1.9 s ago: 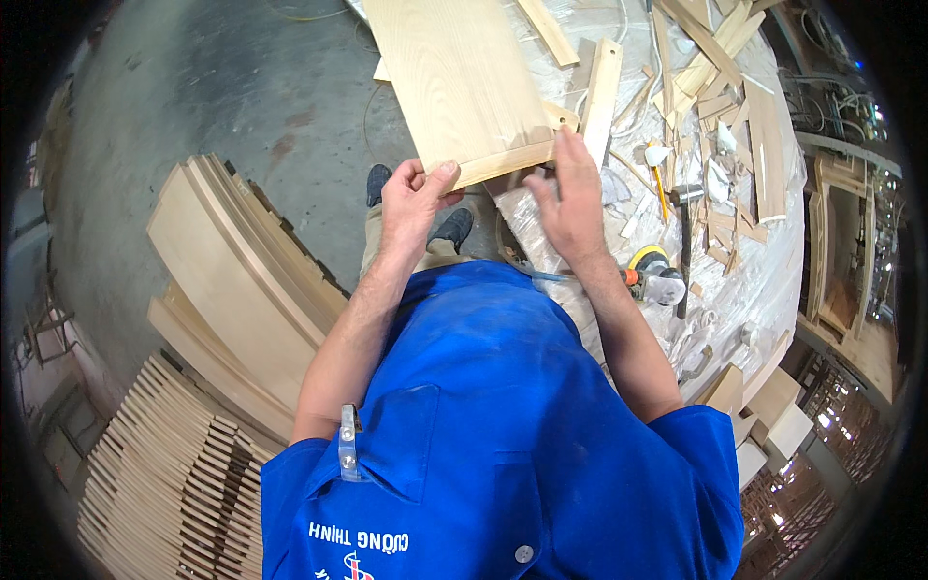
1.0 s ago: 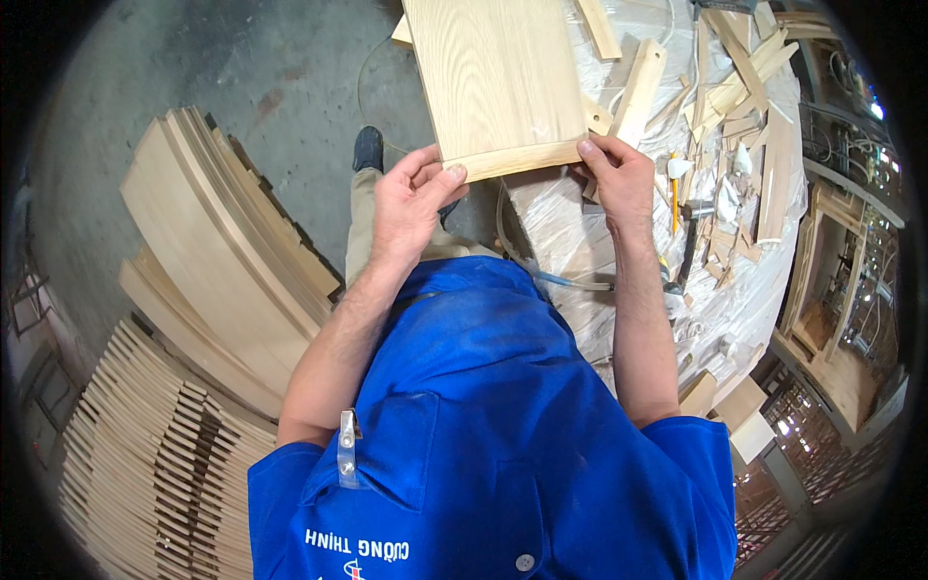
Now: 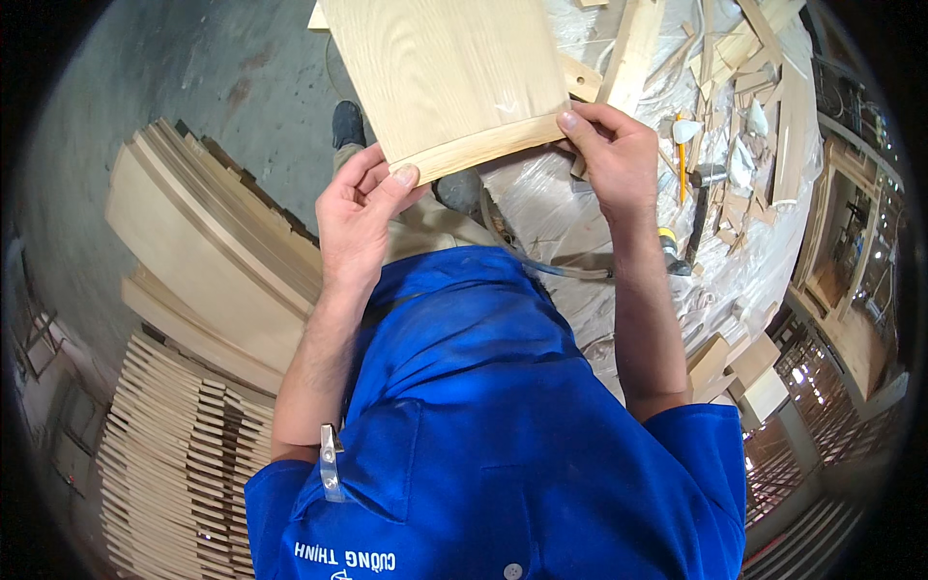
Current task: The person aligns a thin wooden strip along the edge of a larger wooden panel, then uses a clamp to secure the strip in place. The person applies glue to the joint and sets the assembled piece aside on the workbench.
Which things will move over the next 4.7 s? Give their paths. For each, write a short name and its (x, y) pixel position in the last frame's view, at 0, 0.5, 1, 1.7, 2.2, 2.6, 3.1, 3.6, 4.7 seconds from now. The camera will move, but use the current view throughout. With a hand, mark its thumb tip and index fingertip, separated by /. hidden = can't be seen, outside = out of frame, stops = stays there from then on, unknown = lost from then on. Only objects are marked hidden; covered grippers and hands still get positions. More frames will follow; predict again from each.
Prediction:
left hand: (407, 167)/(402, 141) (400, 168)/(393, 142) (413, 169)/(403, 139) (414, 170)/(400, 138) (395, 161)/(398, 138) (422, 143)/(410, 137) (402, 139)/(411, 136) (360, 150)/(379, 136) (395, 171)/(391, 182)

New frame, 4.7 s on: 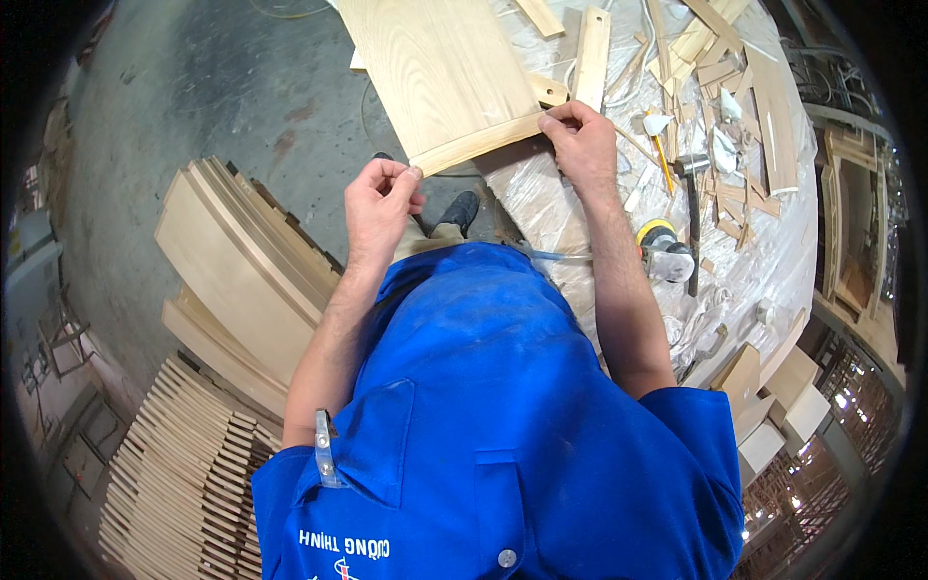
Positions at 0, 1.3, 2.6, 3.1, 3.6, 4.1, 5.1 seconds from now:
thin wooden strip: (478, 144) (492, 124) (481, 154) stops
left hand: (415, 169)/(412, 179) (477, 143)/(481, 106) (411, 173)/(411, 177) (413, 165)/(412, 175) (414, 165)/(413, 175) (413, 165)/(412, 174) (423, 153)/(422, 157)
right hand: (545, 119)/(548, 118) (520, 127)/(522, 111) (550, 129)/(551, 125) (547, 122)/(550, 118) (549, 124)/(551, 121) (549, 124)/(552, 122) (540, 119)/(542, 118)

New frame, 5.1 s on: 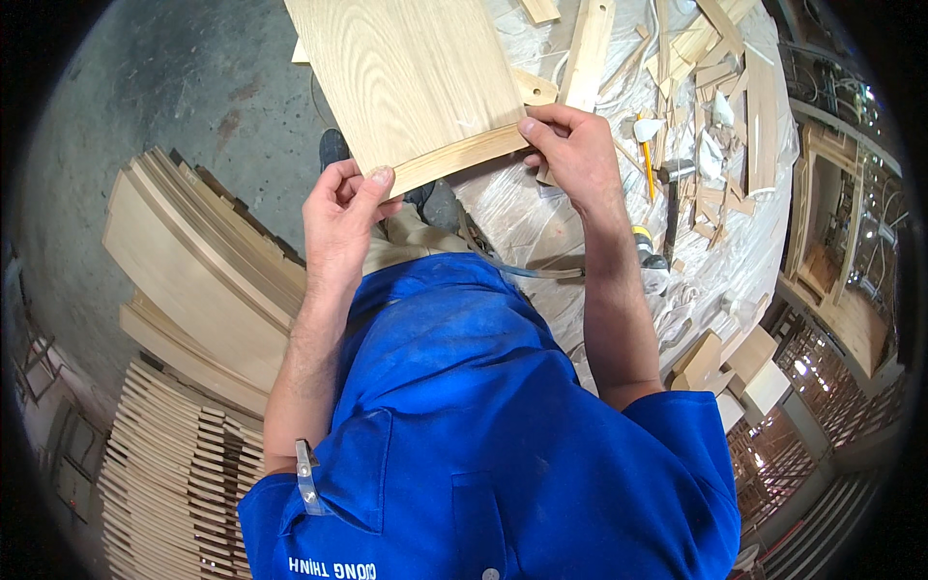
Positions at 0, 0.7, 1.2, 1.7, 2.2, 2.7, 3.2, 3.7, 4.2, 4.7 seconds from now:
left hand: (383, 168)/(380, 165) (354, 157)/(381, 164) (394, 167)/(394, 166) (427, 161)/(404, 147) (423, 163)/(398, 149) (423, 162)/(396, 149) (426, 165)/(400, 150) (426, 163)/(401, 149) (419, 164)/(396, 149) (415, 163)/(392, 148)
right hand: (522, 122)/(522, 117) (527, 115)/(528, 105) (512, 125)/(527, 108) (495, 131)/(522, 107) (481, 138)/(533, 119) (463, 148)/(530, 116) (483, 138)/(527, 114) (482, 139)/(528, 115) (499, 127)/(528, 117) (517, 120)/(524, 123)

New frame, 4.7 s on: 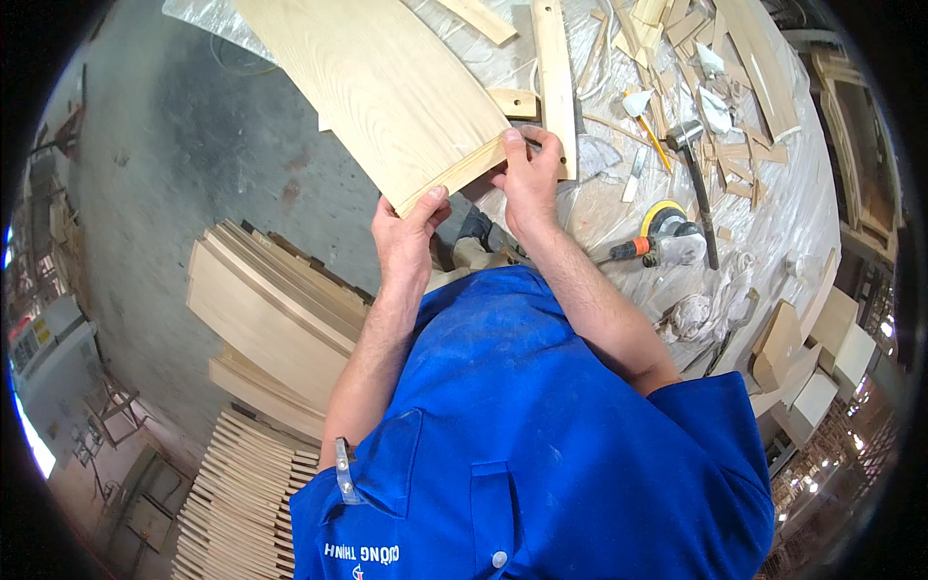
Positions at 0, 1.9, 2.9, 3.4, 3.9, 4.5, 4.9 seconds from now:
metal locking C-clamp pliers: hidden (743, 343) (743, 343) (743, 343) (736, 344) (740, 376) (493, 260)
left hand: (436, 188)/(418, 181) (350, 167)/(377, 139) (438, 181)/(475, 163) (458, 161)/(458, 121) (471, 125)/(417, 80) (533, 304)/(532, 237) (531, 289)/(546, 194)
right hand: (510, 132)/(523, 133) (454, 207)/(434, 191) (623, 333)/(624, 325) (692, 349)/(712, 351) (692, 347)/(708, 345) (634, 334)/(637, 319) (511, 283)/(505, 250)

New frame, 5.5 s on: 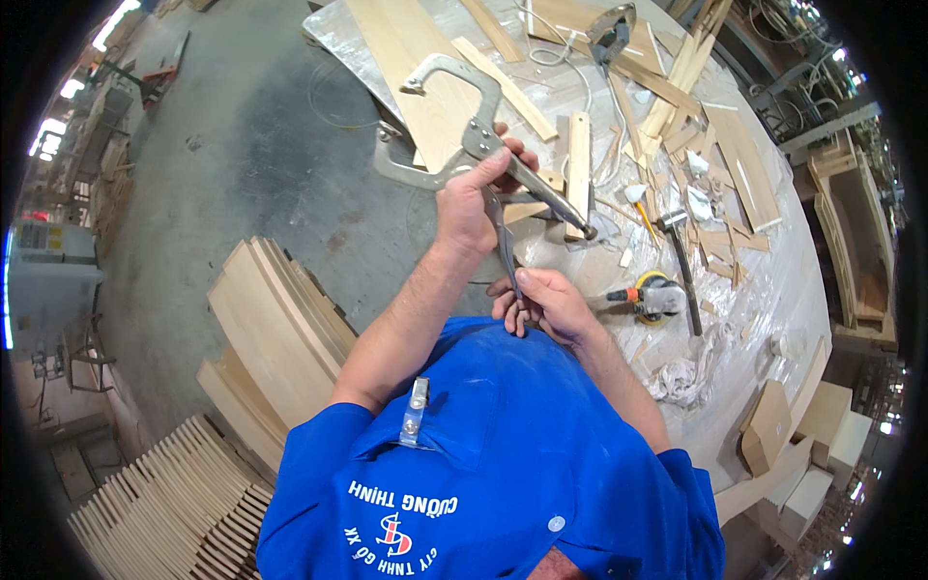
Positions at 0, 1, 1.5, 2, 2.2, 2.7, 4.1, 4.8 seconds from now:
thin wooden strip: (502, 213) (502, 213) (502, 213) (502, 213) (502, 213) (502, 213) (502, 213) (472, 234)
large curved wooden panel: (423, 75) (423, 75) (423, 75) (423, 75) (423, 75) (423, 75) (441, 155) (443, 167)
metal locking C-clamp pliers: (478, 152) (493, 181) (500, 182) (535, 211) (549, 237) (566, 291) (484, 257) (450, 227)
left hand: (499, 151)/(498, 131) (519, 184)/(522, 164) (528, 184)/(535, 166) (558, 217)/(568, 203) (569, 243)/(581, 232) (569, 282)/(587, 258) (406, 210)/(416, 214) (459, 242)/(463, 240)
right hand: (523, 269)/(499, 288) (571, 269)/(563, 275) (568, 281)/(580, 279) (582, 311)/(584, 322) (585, 341)/(586, 316) (570, 358)/(545, 318) (531, 351)/(520, 331) (534, 349)/(522, 324)

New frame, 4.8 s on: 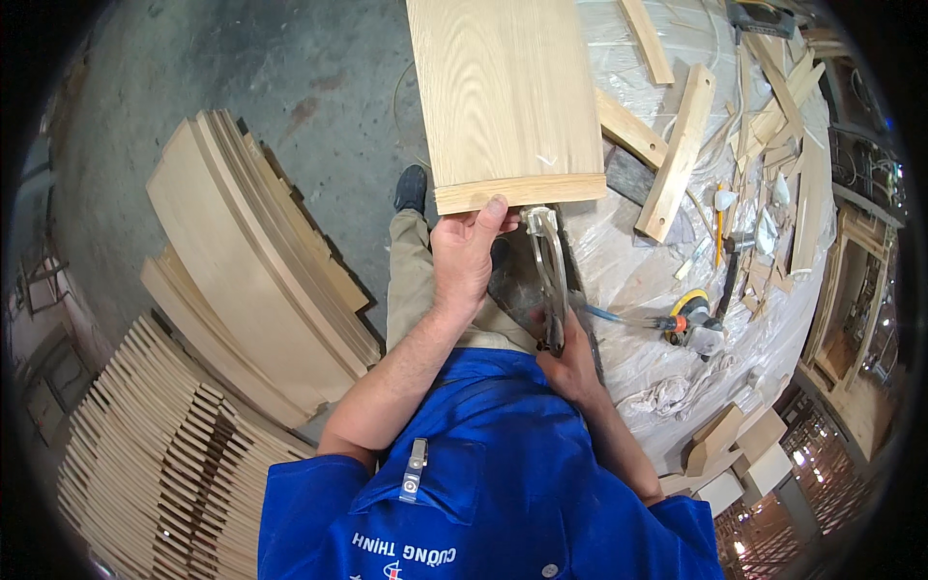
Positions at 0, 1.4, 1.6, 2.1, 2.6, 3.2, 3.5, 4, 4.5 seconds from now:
thin wooden strip: (521, 191) (616, 190) (603, 191) (564, 191) (550, 193) (542, 192) (537, 192) (531, 192) (524, 192)
large curved wooden panel: (500, 65) (543, 62) (538, 65) (522, 69) (516, 70) (512, 70) (508, 68) (506, 59) (503, 53)
metal locking C-clamp pliers: (551, 283) (550, 279) (545, 276) (546, 263) (547, 262) (546, 260) (545, 259) (544, 265) (485, 317)
left hand: (496, 199)/(498, 188) (516, 193)/(507, 176) (513, 192)/(505, 177) (513, 191)/(510, 179) (515, 191)/(512, 177) (517, 190)/(512, 178) (516, 190)/(510, 178) (517, 194)/(514, 182) (522, 362)/(535, 303)
right hand: (549, 352)/(542, 313) (544, 355)/(543, 315) (543, 349)/(541, 315) (537, 333)/(541, 307) (528, 327)/(539, 305) (528, 322)/(541, 302) (532, 318)/(543, 303) (534, 325)/(543, 288) (531, 379)/(510, 339)

